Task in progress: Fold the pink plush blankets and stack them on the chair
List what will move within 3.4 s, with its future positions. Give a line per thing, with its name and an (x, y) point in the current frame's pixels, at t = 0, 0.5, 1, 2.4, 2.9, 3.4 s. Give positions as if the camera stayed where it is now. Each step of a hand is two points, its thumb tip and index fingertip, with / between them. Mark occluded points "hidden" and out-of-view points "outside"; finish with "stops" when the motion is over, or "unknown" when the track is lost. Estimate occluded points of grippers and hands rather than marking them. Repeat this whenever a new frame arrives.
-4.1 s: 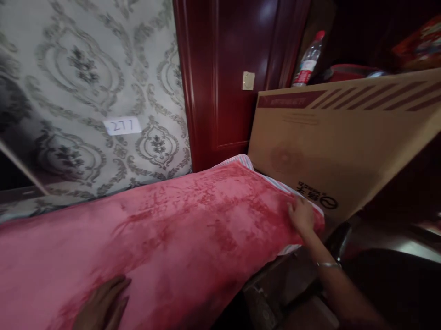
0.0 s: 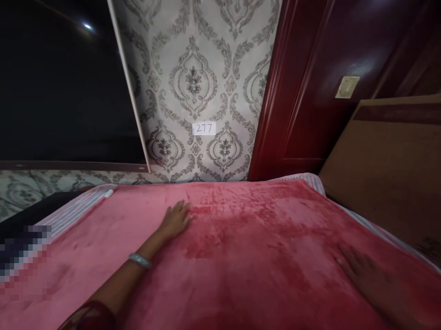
pink plush blanket: (214, 257) (214, 257) (223, 229) (223, 225) (231, 234) (231, 228)
left hand: (190, 216)/(188, 204) (208, 219)/(206, 208) (207, 223)/(207, 210) (205, 223)/(205, 209) (205, 223)/(207, 206) (205, 223)/(207, 206)

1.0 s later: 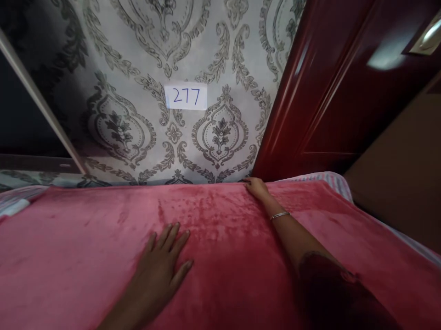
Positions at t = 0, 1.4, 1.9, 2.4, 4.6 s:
pink plush blanket: (214, 257) (214, 254) (226, 262) (225, 255) outside
left hand: (188, 261)/(189, 234) (184, 260)/(187, 232) (184, 260)/(188, 231) (183, 261)/(189, 231) outside
right hand: (247, 184)/(243, 180) (322, 188)/(332, 181) (319, 190)/(322, 190) (323, 184)/(326, 181) unknown

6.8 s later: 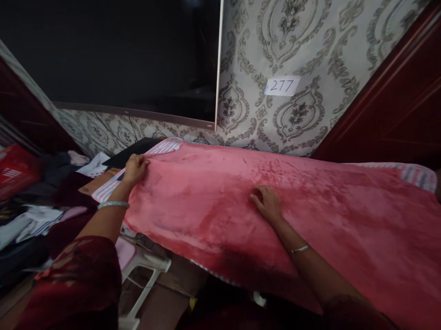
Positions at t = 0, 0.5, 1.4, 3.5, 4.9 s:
pink plush blanket: (279, 220) (277, 218) (284, 227) (280, 213) (304, 208)
left hand: (147, 162)/(148, 163) (147, 160)/(148, 160) (131, 149)/(135, 148) (182, 147)/(179, 147) (166, 192)/(163, 195)
right hand: (251, 195)/(251, 192) (251, 194)/(248, 196) (265, 196)/(268, 200) (284, 159)/(286, 161) (283, 214)/(271, 211)

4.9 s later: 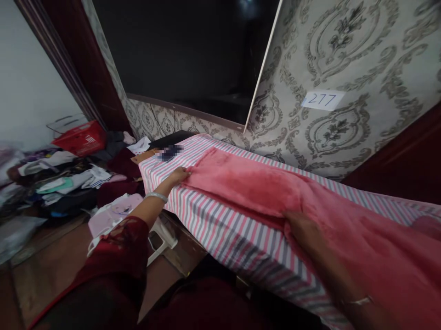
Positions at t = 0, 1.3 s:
pink plush blanket: (317, 220) (274, 194)
right hand: (293, 220)/(281, 215) (228, 157)/(228, 152)

